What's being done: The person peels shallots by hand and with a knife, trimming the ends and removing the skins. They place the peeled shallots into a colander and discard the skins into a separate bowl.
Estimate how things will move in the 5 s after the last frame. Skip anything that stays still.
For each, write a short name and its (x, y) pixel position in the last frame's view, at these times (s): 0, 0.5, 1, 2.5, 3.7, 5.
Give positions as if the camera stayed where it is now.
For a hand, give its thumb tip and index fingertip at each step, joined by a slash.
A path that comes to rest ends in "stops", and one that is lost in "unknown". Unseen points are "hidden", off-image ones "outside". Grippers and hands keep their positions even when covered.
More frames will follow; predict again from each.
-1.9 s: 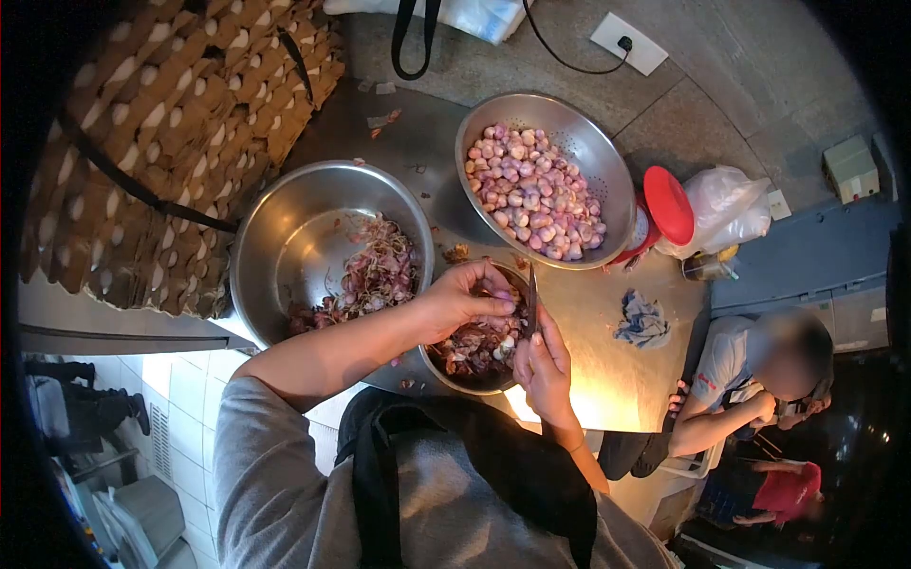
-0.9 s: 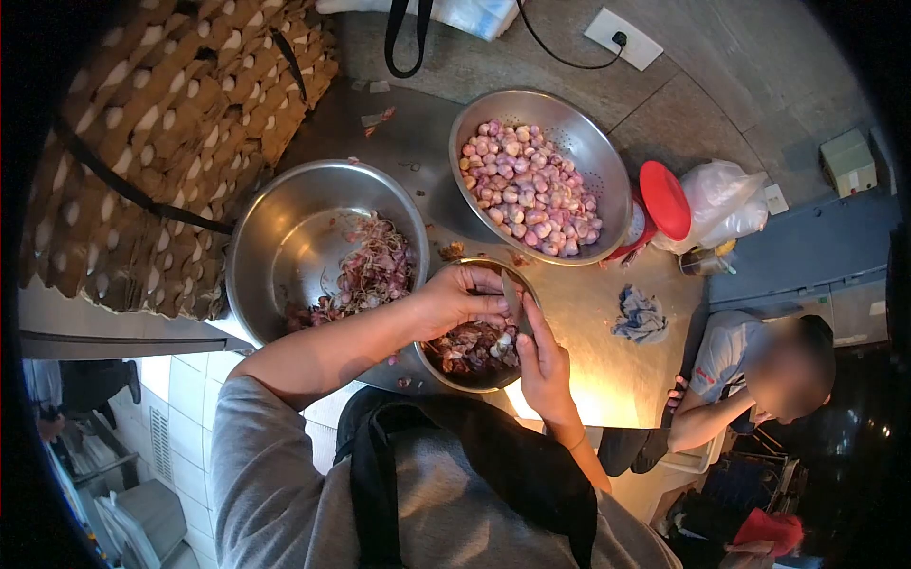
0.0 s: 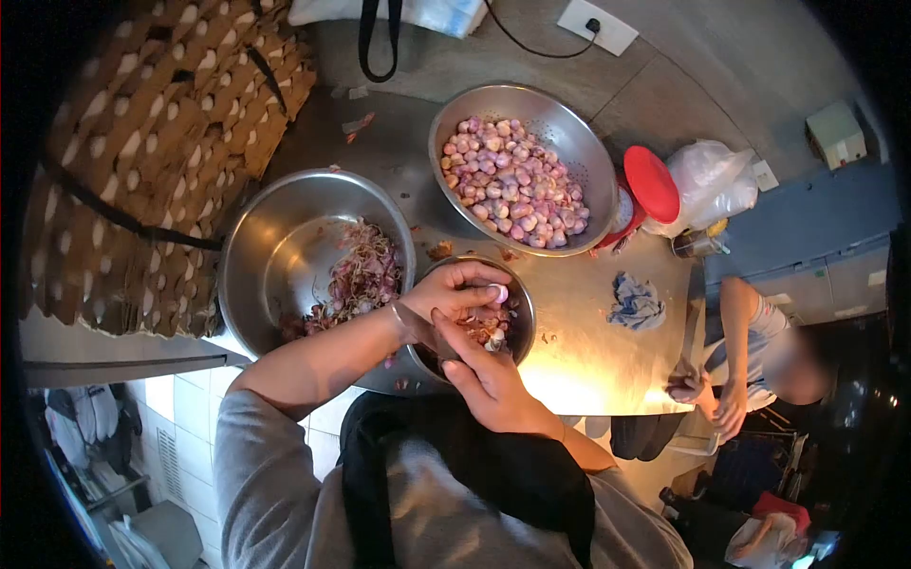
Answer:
small kitchen knife: (427, 334) (431, 330) (490, 296) (516, 296) (523, 289) (525, 301)
pink-purple shallot: (498, 294) (499, 293) (473, 285) (496, 286) stops
left hand: (494, 293)/(505, 283) (493, 285)/(495, 281) (486, 297)/(479, 280) (494, 294)/(499, 277) (492, 288)/(505, 275) (486, 286)/(497, 275)
right hand: (449, 366)/(440, 319) (456, 360)/(450, 315) (499, 328)/(515, 284) (522, 326)/(518, 289) (531, 314)/(523, 283) (524, 323)/(523, 294)

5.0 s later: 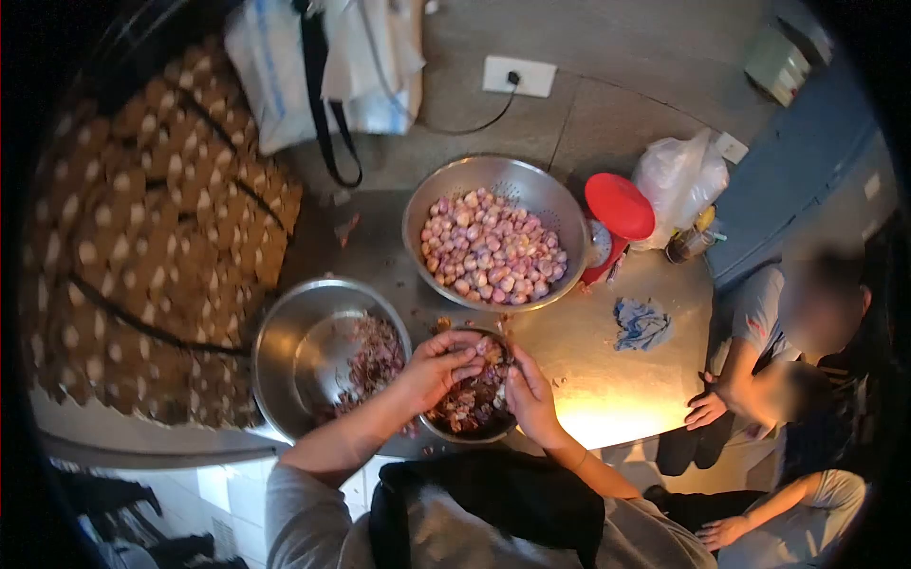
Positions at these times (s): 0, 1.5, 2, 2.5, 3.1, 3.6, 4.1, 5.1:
small kitchen knife: (508, 356) (468, 366) (467, 368) (467, 367) (467, 367) (468, 368) (469, 368) (454, 371)
left hand: (468, 351)/(477, 339) (393, 371)/(386, 336) (368, 317)/(361, 319) (362, 330)/(357, 319) (369, 322)/(360, 322) (369, 339)/(365, 321) (366, 314)/(362, 322) (383, 338)/(371, 344)
right hand: (510, 375)/(506, 349) (485, 395)/(488, 359) (486, 397)/(488, 361) (484, 397)/(487, 362) (485, 396)/(486, 362) (487, 397)/(487, 363) (485, 397)/(487, 360) (478, 400)/(468, 368)

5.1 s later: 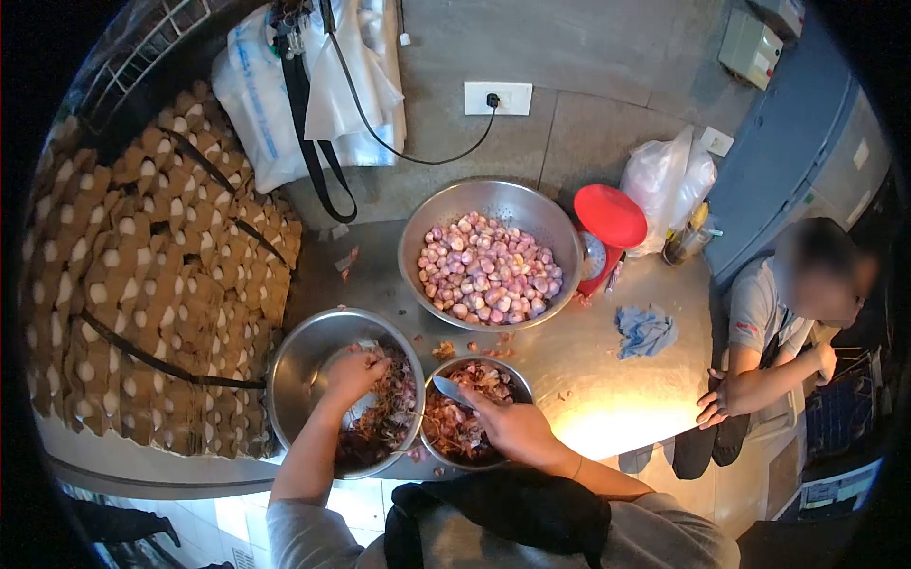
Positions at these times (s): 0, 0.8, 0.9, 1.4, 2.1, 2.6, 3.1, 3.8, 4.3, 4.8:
small kitchen knife: (455, 393) (459, 381) (458, 380) (460, 382) (476, 389) stops
left hand: (387, 365)/(376, 372) (388, 373)/(372, 365) (383, 374)/(372, 363) (381, 374)/(380, 356) (383, 369)/(380, 353) (361, 359)/(364, 339) (369, 356)/(365, 345) (370, 362)/(372, 344) (364, 364)/(371, 345) (362, 358)/(373, 350)
right hand: (481, 419)/(470, 388) (487, 410)/(475, 376) (487, 411)/(477, 376) (487, 410)/(477, 376) (495, 414)/(494, 374) (493, 415)/(486, 380) stops

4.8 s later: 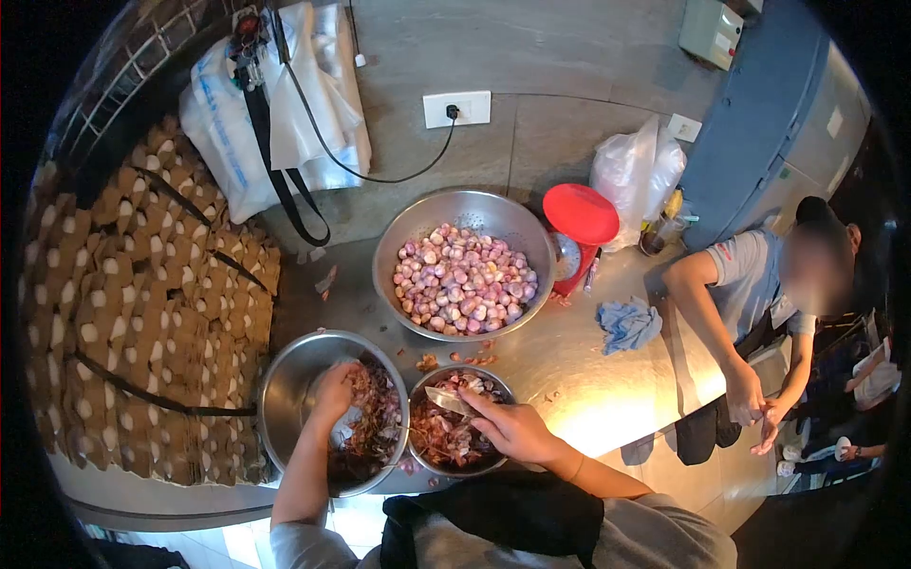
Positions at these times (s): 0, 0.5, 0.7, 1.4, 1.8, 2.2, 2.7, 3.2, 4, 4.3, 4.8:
left hand: (347, 378)/(356, 368) (346, 381)/(355, 372) (348, 380)/(357, 369) (358, 389)/(358, 381) (351, 377)/(349, 373) (357, 382)/(350, 373) (356, 385)/(356, 377) (358, 383)/(360, 374) (367, 406)/(362, 384) (367, 409)/(364, 389) (364, 393)/(364, 379)

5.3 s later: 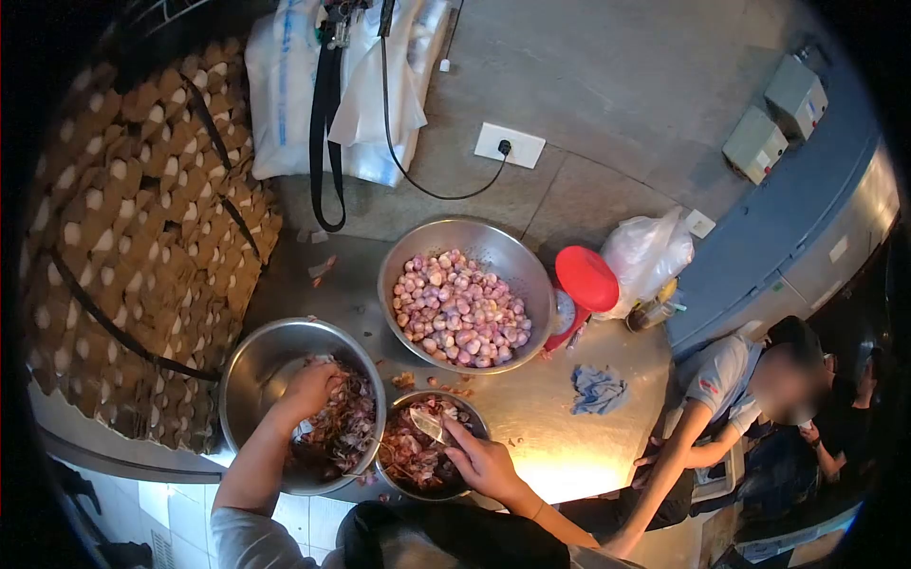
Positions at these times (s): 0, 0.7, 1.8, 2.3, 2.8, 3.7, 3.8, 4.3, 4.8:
left hand: (338, 382)/(337, 377) (335, 394)/(328, 378) (327, 380)/(328, 362) (331, 389)/(334, 371) (337, 392)/(332, 376) (332, 387)/(333, 380) (333, 390)/(333, 381) (334, 400)/(334, 385) (330, 397)/(334, 385)

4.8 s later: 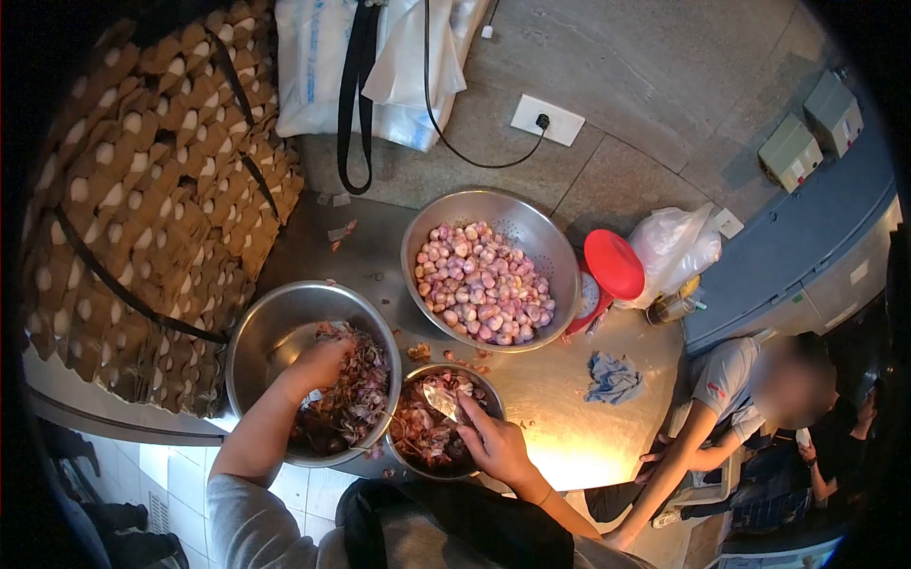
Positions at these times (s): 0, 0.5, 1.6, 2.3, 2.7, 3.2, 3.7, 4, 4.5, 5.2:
small kitchen knife: (446, 404) (446, 403) (475, 414) (461, 414) (464, 418) (467, 420) (482, 405) (485, 409) (472, 413) (475, 415)
small brown-skinned shallot: hidden hidden (445, 400) (445, 406) (450, 413) (447, 424) (455, 421) hidden hidden hidden
left hand: (342, 365)/(348, 353) (343, 368)/(348, 353) (452, 408)/(447, 381) (452, 413)/(447, 405) (458, 418)/(452, 410) (443, 422)/(449, 409) (442, 417)/(451, 407) (452, 427)/(458, 405) (327, 368)/(318, 347) (347, 355)/(345, 343)
right hand: (463, 430)/(466, 392) (463, 429)/(467, 392) (490, 450)/(486, 408) (476, 451)/(469, 415) (474, 449)/(470, 420) (480, 442)/(470, 429) (493, 431)/(482, 419) (494, 431)/(489, 397) (480, 432)/(461, 412) (485, 437)/(469, 422)

